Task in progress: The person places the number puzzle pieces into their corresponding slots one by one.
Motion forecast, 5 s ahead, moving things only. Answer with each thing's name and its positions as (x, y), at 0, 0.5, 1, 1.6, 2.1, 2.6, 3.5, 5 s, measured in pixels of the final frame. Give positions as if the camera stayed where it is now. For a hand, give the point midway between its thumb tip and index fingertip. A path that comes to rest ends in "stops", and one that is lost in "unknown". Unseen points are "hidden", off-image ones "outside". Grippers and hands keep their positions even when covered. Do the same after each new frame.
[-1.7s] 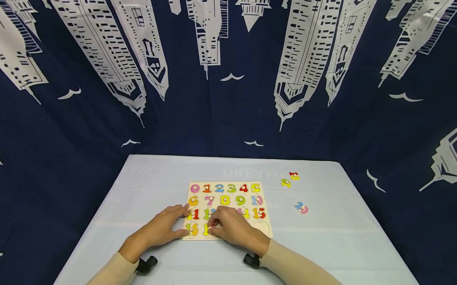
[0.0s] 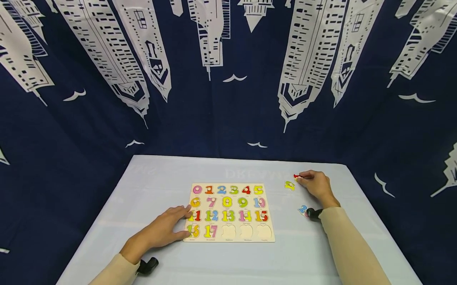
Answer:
red and yellow number 18 puzzle piece: (298, 177) (298, 179) (294, 179) (270, 191) (243, 215) (229, 232) stops
right hand: (303, 177) (304, 178) (300, 178) (276, 190) (249, 213) (235, 231) (233, 231) (291, 184)

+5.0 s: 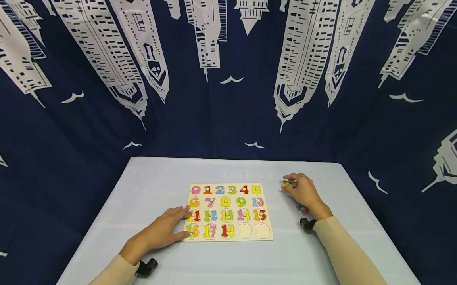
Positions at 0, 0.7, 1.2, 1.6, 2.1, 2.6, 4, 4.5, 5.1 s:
yellow and green number 19 puzzle piece: (286, 184) (286, 184) (278, 189) (266, 201) (249, 225) (244, 230) stops
right hand: (287, 183) (293, 185) (286, 189) (274, 203) (257, 226) (251, 232) (299, 206) (307, 208) (308, 210)

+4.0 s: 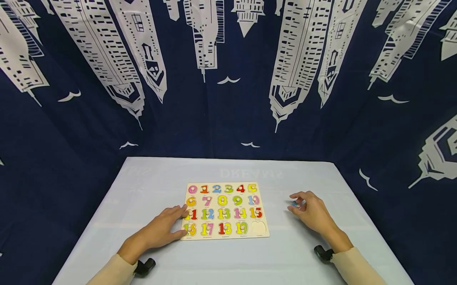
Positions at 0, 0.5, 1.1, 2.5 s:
blue and pink number 20 puzzle piece: (298, 205) (296, 205) (297, 206) (259, 227)
right hand: (293, 203) (301, 206) (302, 207) (264, 227)

